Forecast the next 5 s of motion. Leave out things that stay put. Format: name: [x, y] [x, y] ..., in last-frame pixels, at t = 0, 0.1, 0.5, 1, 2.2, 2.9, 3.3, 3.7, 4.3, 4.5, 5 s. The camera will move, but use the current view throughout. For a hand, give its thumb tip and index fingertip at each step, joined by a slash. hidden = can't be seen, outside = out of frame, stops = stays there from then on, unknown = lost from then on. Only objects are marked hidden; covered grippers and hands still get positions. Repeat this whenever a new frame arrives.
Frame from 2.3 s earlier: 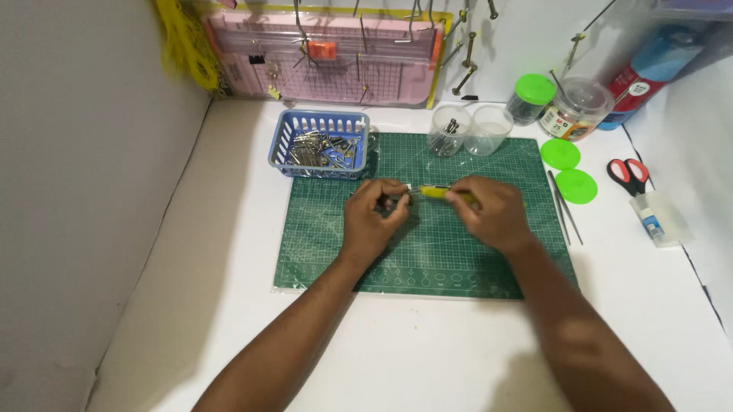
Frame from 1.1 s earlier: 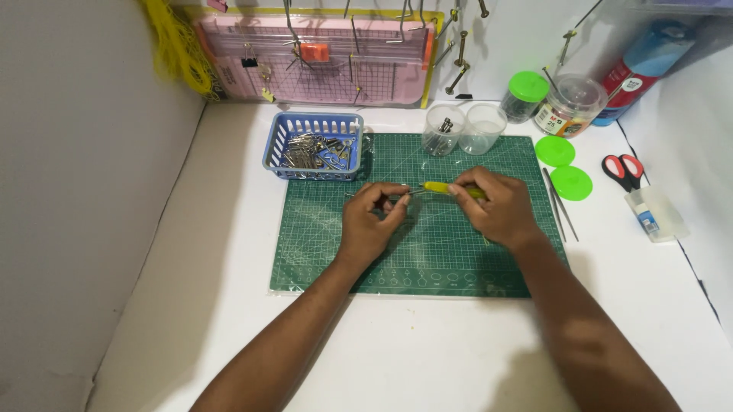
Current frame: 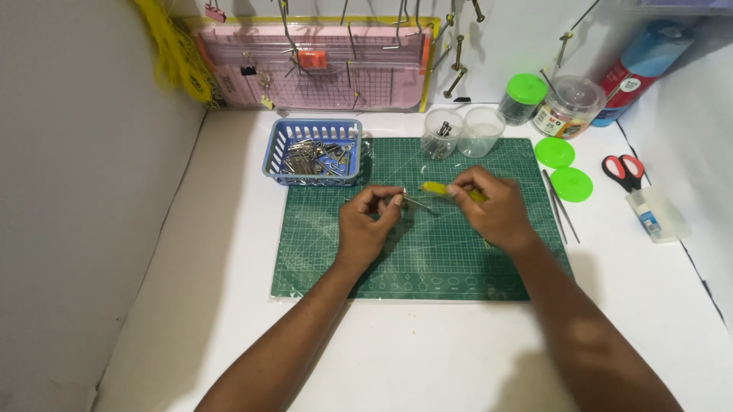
yellow toothbrush: [467, 195] [464, 195] [459, 199] [448, 205] [450, 201] [445, 206] [448, 201] [451, 200] [457, 198] [457, 198] [469, 194]
right hand: [449, 189]/[455, 187] [447, 190]/[454, 188] [442, 196]/[450, 192] [429, 206]/[439, 200] [432, 200]/[439, 196] [428, 205]/[436, 199] [432, 200]/[438, 196] [434, 198]/[440, 194] [440, 195]/[446, 191] [438, 195]/[443, 190] [449, 189]/[456, 185]

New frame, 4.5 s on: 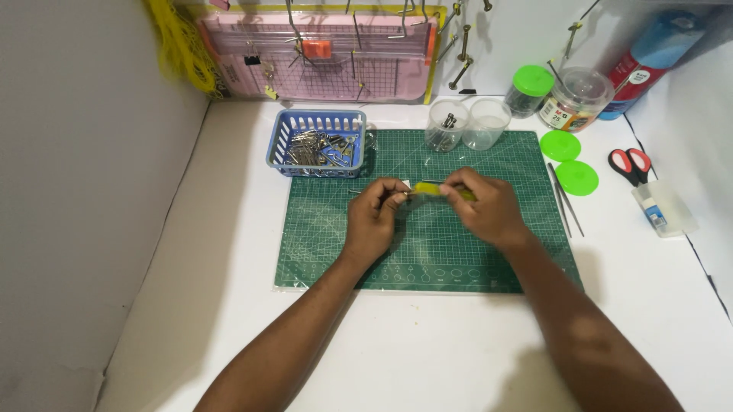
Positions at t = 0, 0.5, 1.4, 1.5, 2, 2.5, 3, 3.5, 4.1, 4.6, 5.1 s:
yellow toothbrush: [462, 193] [474, 189] [458, 197] [456, 195] [471, 190] [470, 190] [456, 198] [461, 192] [455, 195] [464, 192] [478, 187]
right hand: [442, 190]/[448, 185] [454, 184]/[461, 180] [442, 193]/[447, 191] [440, 194]/[445, 191] [452, 188]/[459, 183] [451, 186]/[460, 182] [439, 195]/[446, 189] [442, 190]/[448, 185] [437, 192]/[444, 187] [444, 191]/[450, 185] [459, 183]/[465, 177]

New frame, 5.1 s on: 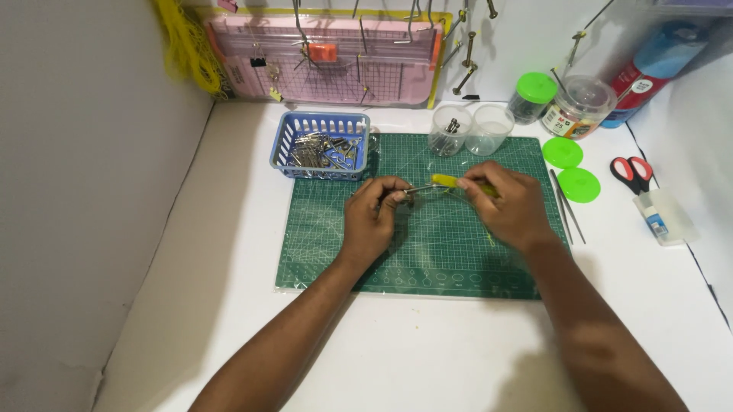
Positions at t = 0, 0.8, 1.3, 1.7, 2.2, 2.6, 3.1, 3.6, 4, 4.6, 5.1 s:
yellow toothbrush: [481, 188] [472, 191] [480, 188] [474, 181] [469, 189] [466, 190] [454, 204] [473, 194] [470, 193] [462, 195] [477, 187]
left hand: [403, 191]/[405, 188] [413, 198]/[417, 191] [417, 198]/[422, 186] [408, 193]/[410, 183] [408, 192]/[410, 183] [408, 194]/[410, 184] [405, 194]/[408, 185] [406, 193]/[409, 185] [405, 194]/[407, 186] [404, 193]/[407, 185] [411, 199]/[414, 191]
right hand: [461, 184]/[468, 178] [442, 194]/[445, 197] [447, 190]/[454, 188] [445, 194]/[458, 164] [451, 187]/[459, 179] [448, 191]/[456, 183] [438, 201]/[445, 197] [455, 187]/[463, 183] [456, 186]/[460, 186] [446, 191]/[452, 186] [463, 182]/[469, 178]

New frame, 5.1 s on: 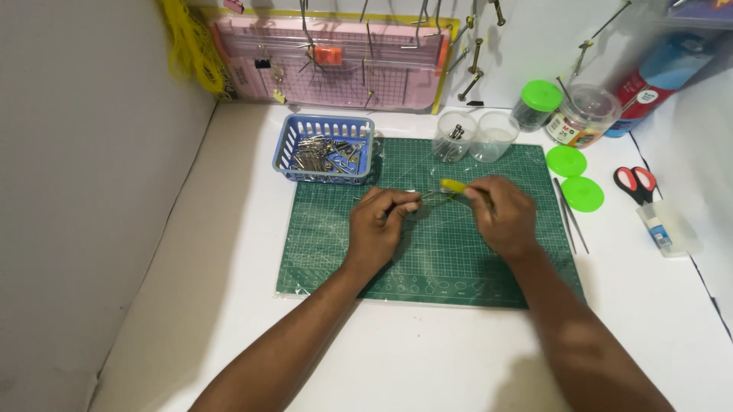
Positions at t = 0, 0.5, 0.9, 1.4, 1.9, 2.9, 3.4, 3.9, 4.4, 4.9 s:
yellow toothbrush: [481, 195] [484, 197] [481, 196] [471, 202] [460, 209] [478, 200] [464, 207] [470, 203] [488, 198] [492, 194]
right hand: [467, 190]/[473, 185] [469, 190]/[477, 189] [468, 190]/[473, 187] [456, 199]/[462, 194] [443, 205]/[449, 200] [463, 192]/[467, 191] [446, 205]/[452, 198] [453, 198]/[458, 192] [471, 191]/[476, 186] [475, 187]/[481, 182]

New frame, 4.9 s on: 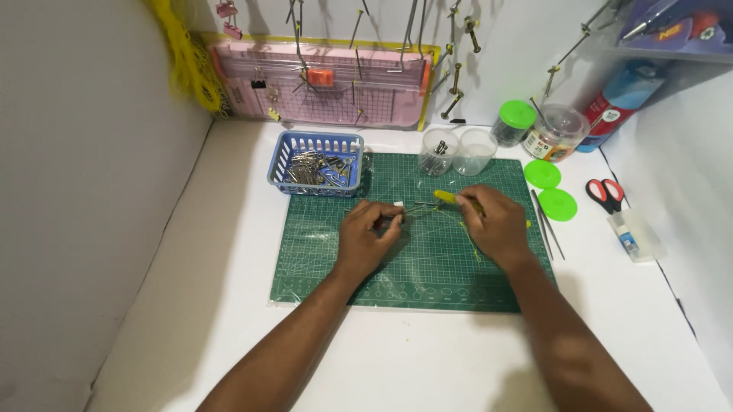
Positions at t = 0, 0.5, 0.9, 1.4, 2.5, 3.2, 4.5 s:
yellow toothbrush: [474, 206] [456, 213] [448, 218] [454, 214] [447, 221] stops
thin metal hex key with yellow thread: [410, 211] [405, 213] [403, 216] [404, 215] [403, 223] [404, 219] [404, 217]
right hand: [459, 199]/[464, 194] [440, 208]/[445, 201] [432, 213]/[436, 207] [437, 211]/[441, 204] [428, 219]/[434, 214] [435, 219]/[439, 213] [426, 220]/[431, 217]

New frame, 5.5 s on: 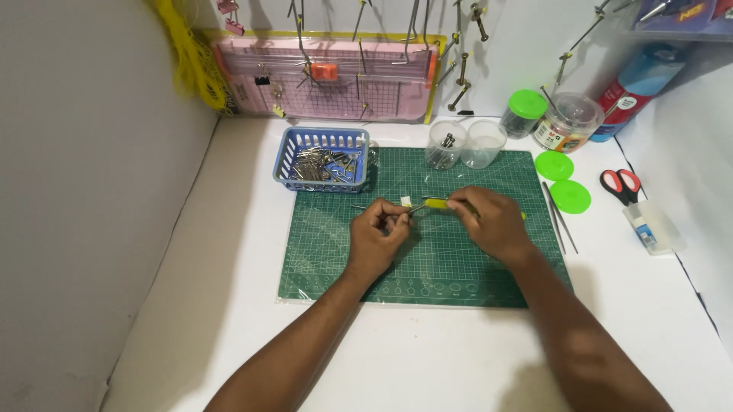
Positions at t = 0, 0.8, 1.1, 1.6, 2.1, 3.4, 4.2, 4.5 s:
yellow toothbrush: [467, 208] [465, 209] [454, 214] [469, 208] [478, 201] [453, 215] [506, 188] [474, 204]
right hand: [450, 205]/[454, 198] [448, 205]/[452, 200] [439, 211]/[443, 205] [451, 203]/[455, 198] [460, 194]/[464, 189] [435, 214]/[440, 207] [490, 176]/[494, 175] [454, 200]/[458, 194]

